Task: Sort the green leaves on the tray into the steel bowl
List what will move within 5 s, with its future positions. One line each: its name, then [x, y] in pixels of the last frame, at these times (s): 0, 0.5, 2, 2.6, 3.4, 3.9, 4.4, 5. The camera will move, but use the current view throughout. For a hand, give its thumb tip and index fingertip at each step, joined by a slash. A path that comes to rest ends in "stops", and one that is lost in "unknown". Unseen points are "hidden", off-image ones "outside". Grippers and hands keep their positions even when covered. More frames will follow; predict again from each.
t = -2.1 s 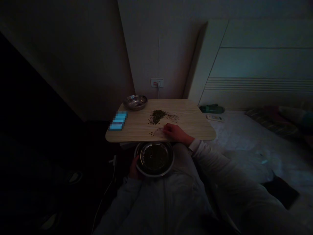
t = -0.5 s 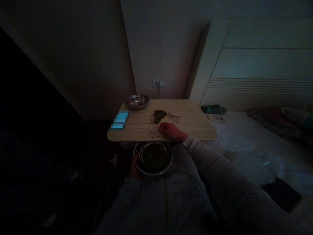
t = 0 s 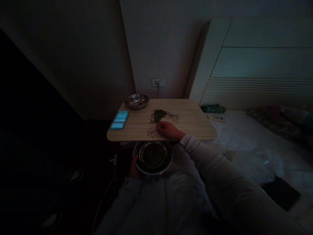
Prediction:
small clear plastic scraper: [153, 131] [151, 132] [154, 133] [169, 131] [159, 127] [158, 129] [156, 131] [157, 132]
right hand: [156, 129]/[155, 129] [155, 131]/[154, 131] [157, 133]/[157, 134] [174, 131]/[174, 131] [163, 126]/[162, 126] [162, 127]/[160, 127] [161, 130]/[160, 130] [161, 131]/[160, 131]

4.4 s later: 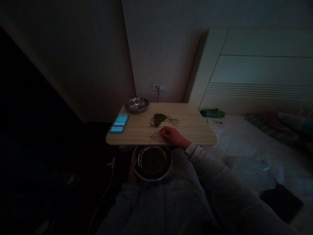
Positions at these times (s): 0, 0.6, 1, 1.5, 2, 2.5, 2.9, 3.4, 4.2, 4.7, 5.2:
small clear plastic scraper: [156, 135] [157, 136] [158, 134] [154, 137] [157, 135] [156, 134] [155, 136] [153, 135] [150, 142] [173, 128] [166, 128]
right hand: [160, 134]/[159, 134] [161, 135]/[159, 135] [162, 133]/[161, 133] [158, 136]/[158, 136] [162, 134]/[161, 135] [161, 133]/[159, 133] [161, 135]/[159, 135] [159, 134]/[158, 134] [154, 142]/[151, 142] [177, 126]/[176, 126] [170, 127]/[169, 128]

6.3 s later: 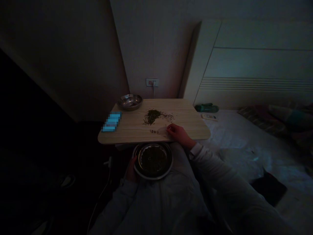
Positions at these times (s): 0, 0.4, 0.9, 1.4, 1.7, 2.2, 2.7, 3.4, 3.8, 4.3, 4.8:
small clear plastic scraper: [163, 131] [166, 130] [165, 129] [164, 129] [167, 125] [163, 125] [164, 128] [160, 135] [161, 132] [163, 130] [161, 131]
left hand: [138, 155]/[142, 154] [138, 155]/[142, 154] [139, 155]/[142, 155] [138, 155]/[142, 155] [138, 155]/[142, 154] [138, 156]/[142, 154] [142, 154]/[145, 152] [144, 153]/[149, 150] [144, 152]/[149, 151] [142, 154]/[147, 152] unknown
right hand: [167, 131]/[166, 131] [171, 129]/[170, 129] [170, 128]/[169, 128] [169, 128]/[168, 129] [171, 123]/[170, 124] [167, 124]/[166, 124] [168, 126]/[167, 127] [165, 133]/[163, 133] [165, 132]/[165, 133] [168, 128]/[167, 129] [165, 129]/[165, 130]

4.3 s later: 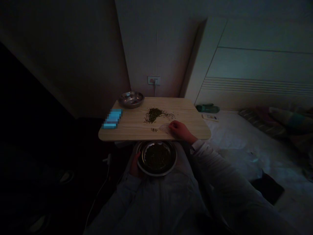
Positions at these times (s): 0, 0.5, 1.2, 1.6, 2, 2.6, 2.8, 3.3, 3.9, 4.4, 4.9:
small clear plastic scraper: [164, 128] [162, 129] [161, 129] [162, 129] [161, 131] [160, 132] [160, 133] [161, 130] [160, 130] [156, 134] [163, 131]
right hand: [169, 127]/[168, 128] [167, 128]/[166, 128] [165, 127]/[165, 128] [167, 128]/[166, 129] [166, 129]/[165, 131] [164, 132]/[164, 133] [166, 131]/[165, 132] [167, 129]/[166, 130] [165, 130]/[164, 130] [160, 132]/[159, 133] [168, 130]/[168, 131]

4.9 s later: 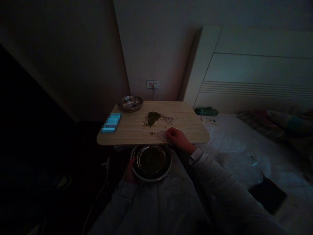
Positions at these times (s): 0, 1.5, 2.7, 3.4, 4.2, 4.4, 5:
small clear plastic scraper: [161, 135] [169, 126] [160, 132] [159, 131] [166, 125] [158, 127] [160, 130]
right hand: [167, 134]/[167, 135] [173, 125]/[173, 125] [165, 131]/[165, 132] [163, 130]/[164, 131] [170, 124]/[170, 126] [163, 126]/[161, 127] [165, 127]/[163, 129]

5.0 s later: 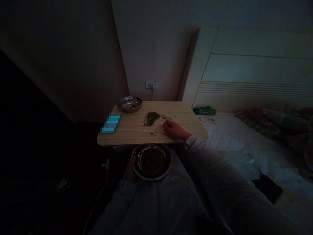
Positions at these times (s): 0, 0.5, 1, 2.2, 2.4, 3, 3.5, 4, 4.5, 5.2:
left hand: [137, 157]/[140, 154] [142, 155]/[147, 153] [142, 155]/[146, 152] [139, 156]/[143, 153] [139, 157]/[143, 154] [139, 157]/[142, 153] stops
right hand: [164, 127]/[162, 128] [165, 129]/[164, 131] [164, 132]/[164, 133] [167, 132]/[166, 133] [166, 131]/[164, 133] [165, 131]/[163, 132] [162, 131]/[160, 131] [161, 130]/[159, 131] stops

